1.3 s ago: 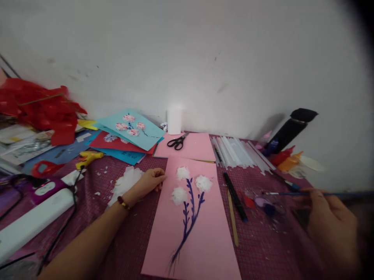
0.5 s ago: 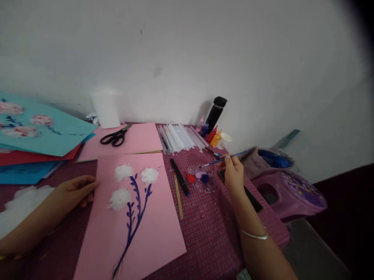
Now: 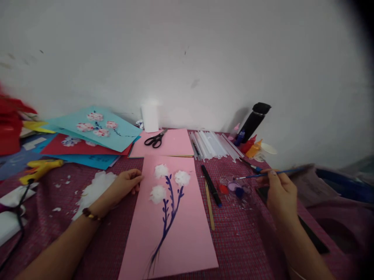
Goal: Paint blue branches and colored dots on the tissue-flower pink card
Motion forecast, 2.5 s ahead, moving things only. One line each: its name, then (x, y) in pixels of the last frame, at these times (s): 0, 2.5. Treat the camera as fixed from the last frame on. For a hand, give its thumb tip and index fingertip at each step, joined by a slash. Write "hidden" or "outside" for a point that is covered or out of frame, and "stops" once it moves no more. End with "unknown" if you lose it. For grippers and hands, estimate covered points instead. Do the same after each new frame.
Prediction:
right hand: (270, 171)/(263, 174) (262, 170)/(256, 174)

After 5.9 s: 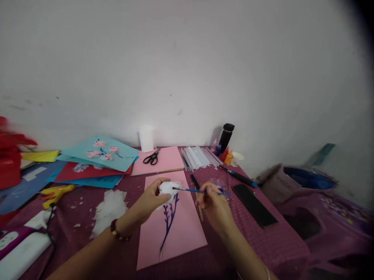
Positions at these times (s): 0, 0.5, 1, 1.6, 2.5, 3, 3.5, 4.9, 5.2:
thin blue paintbrush: (196, 191) (193, 199) (200, 200) (203, 202) (207, 210) (208, 215) (207, 214) (211, 211) (213, 210)
crumpled paint-stained tissue: (168, 191) (168, 199) (175, 199) (179, 202) (182, 210) (184, 214) (184, 214) (187, 215) (188, 214)
left hand: (169, 196)/(170, 182) (171, 206)/(173, 187) (176, 199)/(175, 189) (178, 209)/(179, 193) (184, 222)/(186, 205) (184, 218)/(185, 207) (184, 218)/(185, 214) (184, 209)/(186, 216) (185, 206)/(184, 217)
right hand: (205, 186)/(201, 191) (202, 192)/(198, 199) (205, 191)/(200, 199) (208, 196)/(203, 205) (208, 202)/(204, 210) (210, 207)/(205, 216) (208, 212)/(203, 216) (210, 209)/(206, 211) (211, 208)/(206, 210)

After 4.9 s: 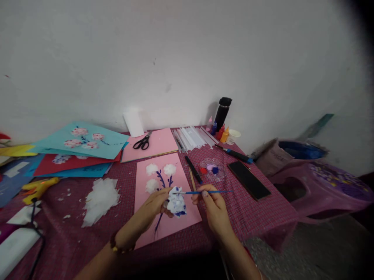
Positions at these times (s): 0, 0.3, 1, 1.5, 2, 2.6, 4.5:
thin blue paintbrush: (205, 192) (206, 191) (205, 191) (202, 190) (202, 190) (202, 189) (205, 162)
crumpled paint-stained tissue: (176, 201) (176, 200) (179, 205) (177, 207) (177, 205) (175, 201) (124, 126)
left hand: (175, 193)/(178, 198) (176, 190)/(177, 200) (181, 194)/(176, 202) (178, 194)/(174, 203) (177, 192)/(170, 202) (173, 186)/(172, 197) (124, 120)/(122, 120)
right hand: (203, 190)/(199, 192) (204, 189)/(199, 191) (205, 188)/(201, 190) (204, 188)/(201, 190) (206, 188)/(202, 189) (206, 187)/(202, 188) (204, 161)/(203, 163)

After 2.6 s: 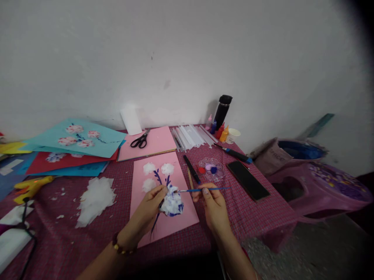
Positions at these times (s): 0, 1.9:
thin blue paintbrush: (200, 190) (204, 162)
crumpled paint-stained tissue: (172, 201) (121, 124)
left hand: (169, 187)/(168, 198) (120, 117)/(119, 117)
right hand: (203, 188)/(200, 189) (202, 160)/(202, 163)

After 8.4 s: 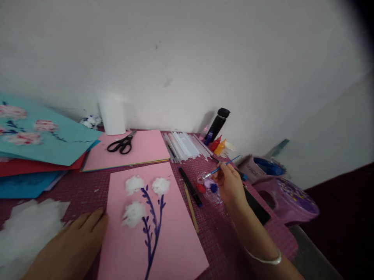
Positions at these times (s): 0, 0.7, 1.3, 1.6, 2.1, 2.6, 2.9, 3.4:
thin blue paintbrush: (220, 168) (184, 171) (186, 171) (186, 172) (182, 172) (179, 173) (182, 172) (177, 174)
right hand: (218, 162)/(217, 168) (181, 169)/(180, 173) (183, 170)/(181, 174) (185, 169)/(183, 174) (179, 171)/(177, 175) (174, 173)/(171, 175) (177, 174)/(174, 176) (173, 176)/(169, 176)

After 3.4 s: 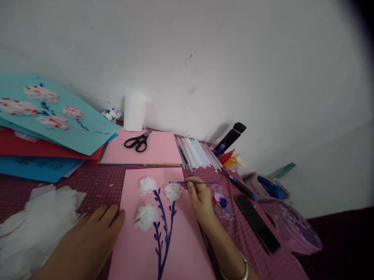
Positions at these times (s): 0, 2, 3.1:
thin blue paintbrush: (194, 182) (216, 183) (199, 185)
right hand: (190, 183)/(185, 182) (217, 178)/(214, 184) (195, 184)/(192, 186)

